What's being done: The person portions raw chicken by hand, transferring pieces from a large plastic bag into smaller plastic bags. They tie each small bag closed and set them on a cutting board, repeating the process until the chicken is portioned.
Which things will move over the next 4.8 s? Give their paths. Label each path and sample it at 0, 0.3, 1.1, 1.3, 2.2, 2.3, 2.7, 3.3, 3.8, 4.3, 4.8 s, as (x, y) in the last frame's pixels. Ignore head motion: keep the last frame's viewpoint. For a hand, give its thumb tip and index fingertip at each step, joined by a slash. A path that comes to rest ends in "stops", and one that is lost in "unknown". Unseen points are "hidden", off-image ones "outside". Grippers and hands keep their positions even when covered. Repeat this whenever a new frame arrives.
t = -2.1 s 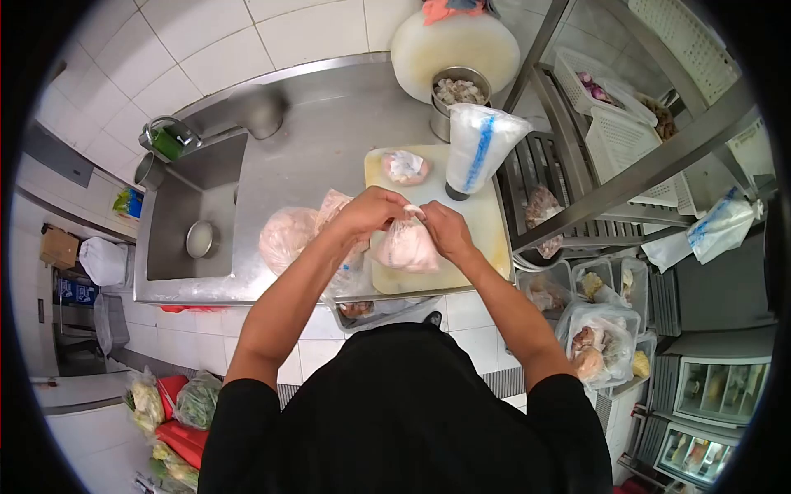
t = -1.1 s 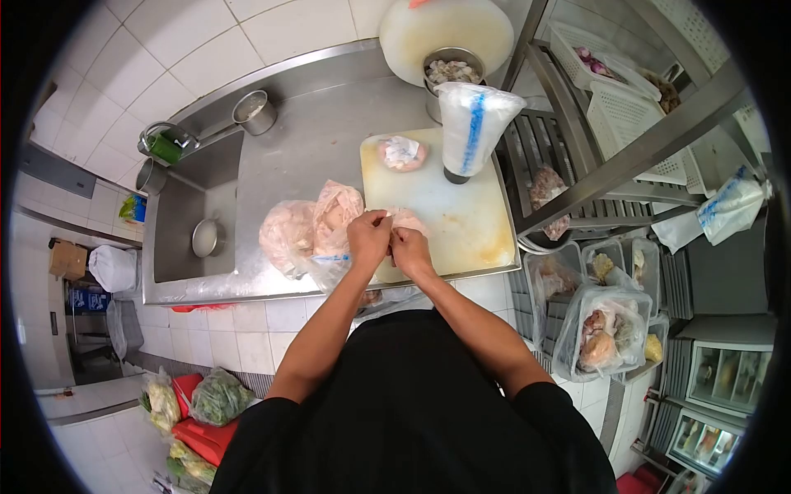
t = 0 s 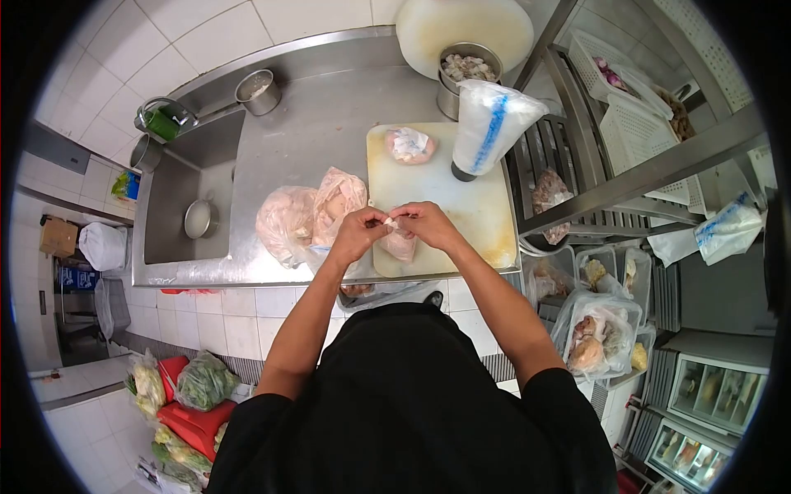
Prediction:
right hand: (399, 221)/(393, 218) (397, 227)/(390, 223) (392, 231)/(393, 226) (397, 227)/(400, 221) (395, 228)/(394, 226) (394, 230)/(394, 225) (394, 229)/(392, 227) (395, 230)/(393, 229) (393, 232)/(393, 229) (393, 232)/(390, 230) (398, 235)/(395, 236)

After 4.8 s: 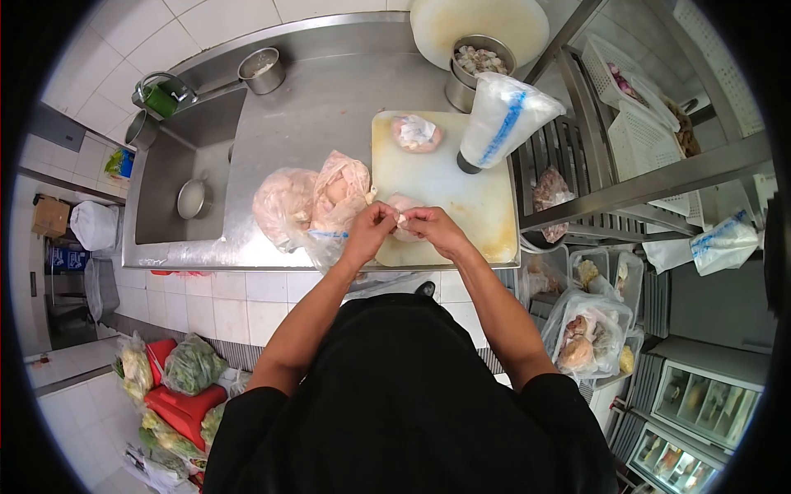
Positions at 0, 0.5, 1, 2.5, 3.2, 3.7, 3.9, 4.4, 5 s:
small knotted plastic bag of chicken: (403, 217) (403, 215) (400, 212) (400, 228) (398, 233) (397, 218) (400, 218) (357, 159) (322, 129)
left hand: (396, 217)/(398, 218) (400, 221)/(399, 215) (401, 229)/(399, 227) (394, 215)/(393, 217) (393, 210)/(395, 213) (404, 236)/(392, 200) (411, 232)/(394, 194) (346, 152)/(339, 141) (341, 132)/(343, 128)
right hand: (402, 224)/(398, 224) (408, 218)/(406, 221) (406, 222)/(408, 218) (401, 225)/(397, 216) (398, 219)/(397, 209) (402, 217)/(399, 212) (407, 212)/(405, 206) (483, 240)/(478, 240) (469, 237)/(465, 240)

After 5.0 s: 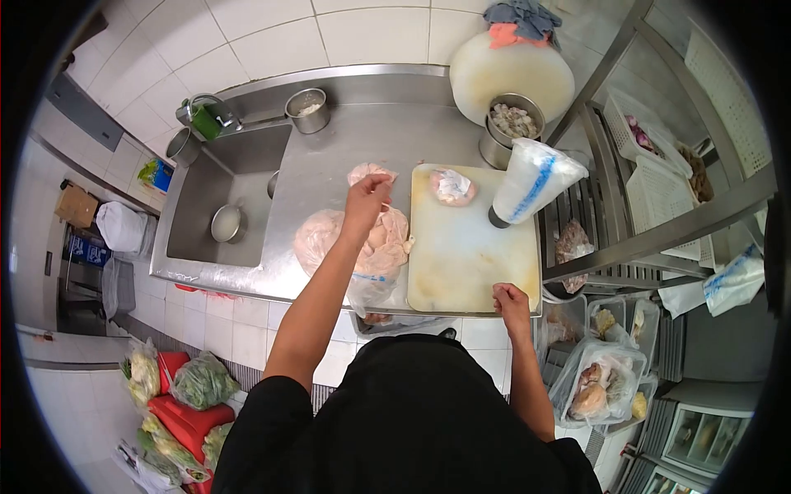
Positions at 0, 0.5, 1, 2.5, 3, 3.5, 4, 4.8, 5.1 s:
small clear plastic bag: hidden hidden (545, 159) (430, 295) (451, 288) (459, 293) (433, 284) (423, 284) (425, 283)
left hand: (389, 184)/(389, 179) (405, 292)/(405, 285) (394, 302)/(397, 298) (425, 232)/(429, 230) (445, 251)/(449, 255) (432, 263)/(422, 273) (414, 295)/(425, 274) (399, 301)/(407, 283) (405, 298)/(407, 276)
right hand: (496, 287)/(493, 290) (508, 273)/(507, 276) (560, 147)/(561, 142) (445, 247)/(448, 251) (481, 225)/(477, 229) (458, 257)/(470, 263) (388, 229)/(390, 226) (387, 230)/(389, 224) (381, 221)/(385, 219)

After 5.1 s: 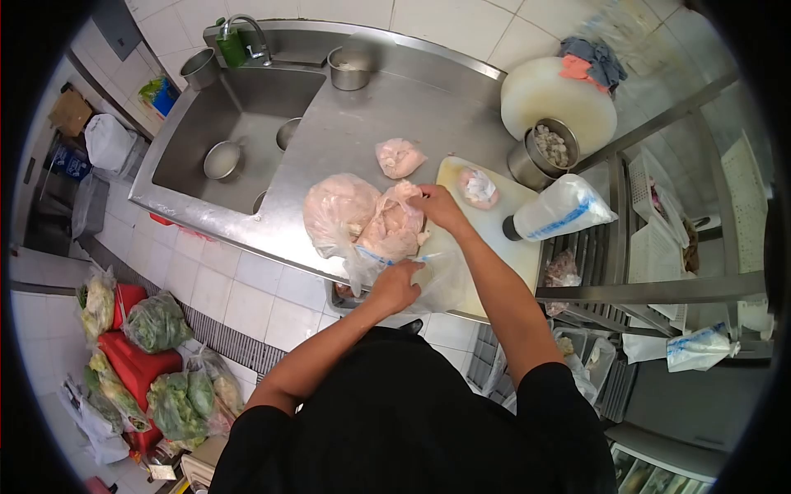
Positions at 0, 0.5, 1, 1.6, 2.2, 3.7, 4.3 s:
raw chicken piece: hidden hidden hidden (415, 217) (440, 267) hidden hidden
left hand: (415, 286)/(421, 265) (436, 273)/(438, 247) (417, 294)/(424, 267) (421, 284)/(421, 261) (423, 278)/(424, 250) (407, 279)/(411, 257) (415, 274)/(417, 253)
right hand: (408, 202)/(411, 201) (454, 273)/(458, 264) (380, 230)/(380, 220) (423, 213)/(423, 207) (443, 263)/(443, 261) (399, 215)/(400, 207) (423, 253)/(419, 250)

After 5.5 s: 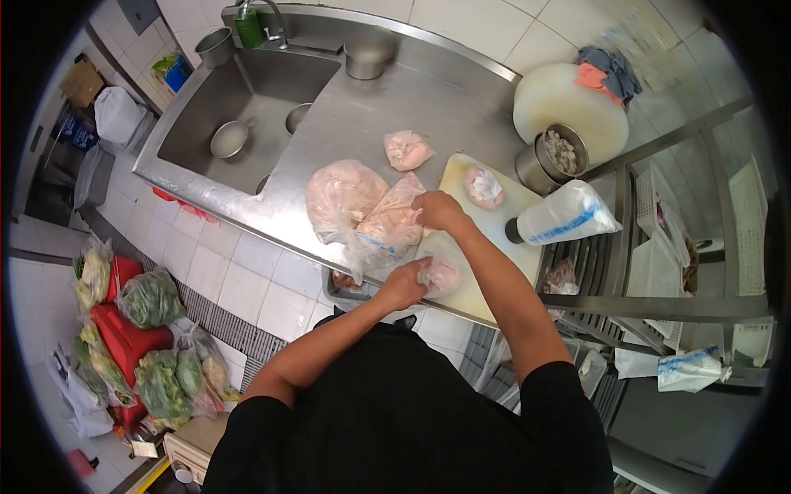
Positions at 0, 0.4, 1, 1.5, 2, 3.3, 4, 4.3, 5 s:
raw chicken piece: hidden hidden hidden (404, 223) (437, 264) hidden hidden hidden hidden
raw chicken piece: hidden hidden hidden hidden hidden hidden hidden (394, 191) (442, 189)
left hand: (422, 287)/(429, 259) (424, 286)/(428, 257) (429, 289)/(431, 261) (420, 287)/(427, 255) (433, 275)/(429, 251) (443, 278)/(439, 251) (428, 283)/(437, 253) stops
right hand: (416, 220)/(413, 208) (413, 207)/(412, 196) (437, 246)/(432, 236) (408, 232)/(405, 218) (443, 272)/(438, 261) (448, 283)/(454, 279) (402, 200)/(401, 187) (399, 193)/(404, 179) (453, 193)/(449, 190)

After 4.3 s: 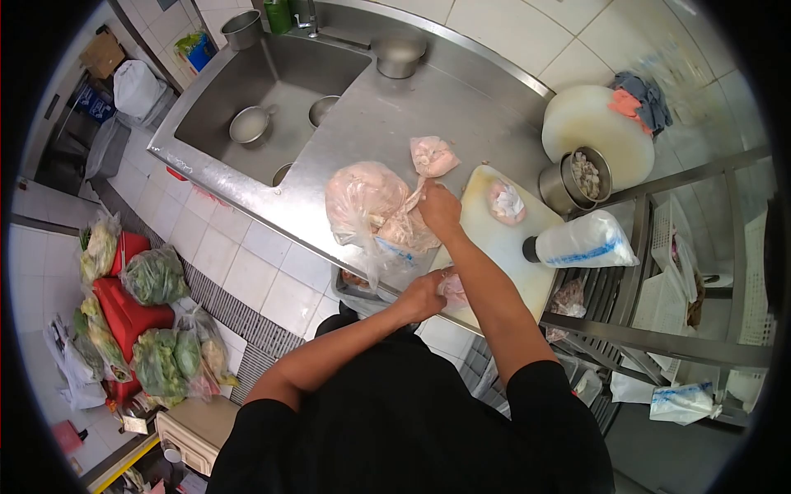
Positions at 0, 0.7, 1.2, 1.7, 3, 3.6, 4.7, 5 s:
small clear plastic bag: (452, 287) (458, 286) (460, 289) (459, 288) (460, 286) (494, 274) (503, 258) (495, 252)
raw chicken piece: (417, 198) (467, 202) (461, 277) hidden hidden hidden hidden hidden
raw chicken piece: hidden hidden hidden hidden (466, 213) (496, 268) hidden hidden
left hand: (441, 296)/(453, 264) (444, 296)/(450, 266) (448, 297)/(452, 268) (451, 301)/(462, 272) (446, 294)/(457, 263) (491, 270)/(508, 256) (505, 238)/(504, 232) (509, 243)/(515, 229)
right hand: (421, 200)/(428, 186) (478, 208)/(474, 204) (468, 280)/(467, 282) (453, 221)/(451, 219) (463, 224)/(460, 216) (493, 281)/(500, 282) (516, 276)/(535, 251) (491, 247)/(493, 228)

